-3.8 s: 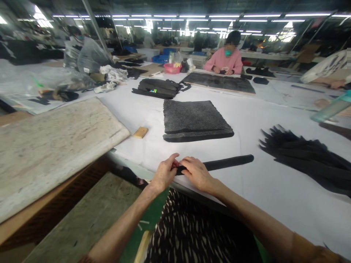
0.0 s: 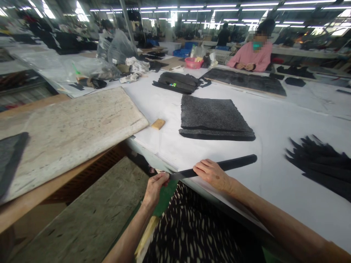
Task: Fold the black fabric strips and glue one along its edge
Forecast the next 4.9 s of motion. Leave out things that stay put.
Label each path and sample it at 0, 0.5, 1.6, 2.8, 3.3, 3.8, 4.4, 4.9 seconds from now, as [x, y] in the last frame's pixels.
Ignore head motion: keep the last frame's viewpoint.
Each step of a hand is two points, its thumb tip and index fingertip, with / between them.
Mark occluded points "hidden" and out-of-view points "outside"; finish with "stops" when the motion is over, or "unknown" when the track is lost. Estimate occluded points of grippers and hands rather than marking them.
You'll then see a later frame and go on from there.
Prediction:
long black fabric strip: [211, 168] [204, 174] [192, 180] [185, 183] [176, 188] [178, 187] [174, 190] [174, 189]
left hand: [169, 175]/[168, 183] [164, 179]/[163, 185] [153, 187]/[150, 193] [182, 181]/[180, 189] [173, 187]/[170, 197] [173, 186]/[170, 196] [168, 190]/[163, 200] [162, 193]/[158, 205]
right hand: [201, 170]/[197, 173] [209, 170]/[204, 174] [202, 174]/[201, 179] [205, 170]/[204, 174] [198, 175]/[199, 178] [205, 171]/[203, 176] [202, 176]/[203, 181] [216, 169]/[206, 171]

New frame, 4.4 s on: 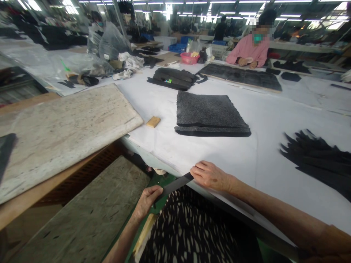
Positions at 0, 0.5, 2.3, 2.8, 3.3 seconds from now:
long black fabric strip: [170, 188] [170, 187] [230, 158] outside outside
left hand: [164, 188]/[160, 198] [158, 192]/[154, 204] unknown
right hand: [198, 174]/[199, 178] [212, 166]/[202, 168] [246, 154]/[249, 156] outside [328, 151]/[316, 151]

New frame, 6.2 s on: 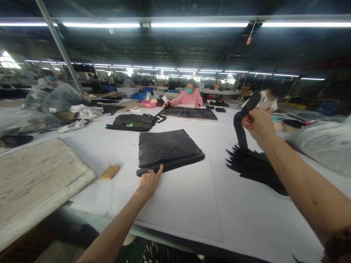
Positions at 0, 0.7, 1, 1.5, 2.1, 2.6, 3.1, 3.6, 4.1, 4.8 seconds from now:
long black fabric strip: hidden [183, 194] [185, 194] [183, 194] [183, 194] [184, 194] [185, 195] [178, 199] [177, 201] [173, 209]
left hand: [150, 181]/[161, 166] [155, 200]/[154, 197] [147, 216]/[154, 197] [143, 215]/[151, 206] [141, 219]/[147, 219] [142, 226]/[148, 219] [127, 233]/[142, 219] [119, 233]/[129, 225] [135, 228]/[134, 243] [129, 246]/[128, 258]

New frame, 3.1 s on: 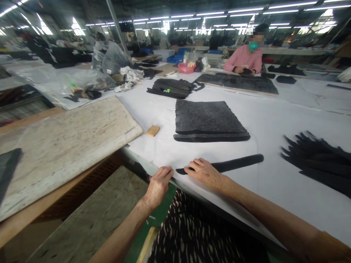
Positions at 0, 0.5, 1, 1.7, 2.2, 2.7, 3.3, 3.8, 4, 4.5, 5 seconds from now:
long black fabric strip: [219, 167] [212, 168] [210, 169] [204, 174] [194, 183] [185, 187] [180, 190] [182, 189] [177, 192] [169, 198] [174, 195]
left hand: [166, 177]/[177, 172] [161, 175]/[167, 172] [172, 177]/[171, 186] [166, 185]/[165, 192] [162, 192]/[160, 199] [161, 196]/[158, 203] [173, 187]/[174, 190] [182, 186]/[181, 193] [177, 188]/[175, 197] [164, 198]/[160, 210] [164, 198]/[159, 211]
right hand: [193, 171]/[189, 171] [183, 180]/[181, 178] [185, 178]/[184, 179] [202, 175]/[198, 180] [201, 177]/[199, 182] [189, 184]/[192, 189] [187, 184]/[190, 189] [206, 174]/[204, 179] [199, 176]/[199, 180] [192, 183]/[194, 186] [204, 174]/[202, 178]

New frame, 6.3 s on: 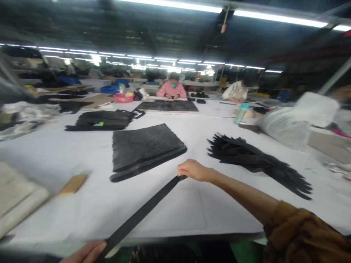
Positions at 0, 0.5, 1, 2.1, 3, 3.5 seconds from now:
long black fabric strip: [147, 208] [261, 148] [252, 156] hidden hidden hidden
long black fabric strip: hidden hidden hidden [155, 164] [189, 146] [194, 141]
right hand: [179, 174]/[183, 178] [269, 143]/[270, 148] [225, 150]/[222, 151] [133, 173]/[133, 179] [196, 133]/[201, 134] [214, 123]/[218, 122]

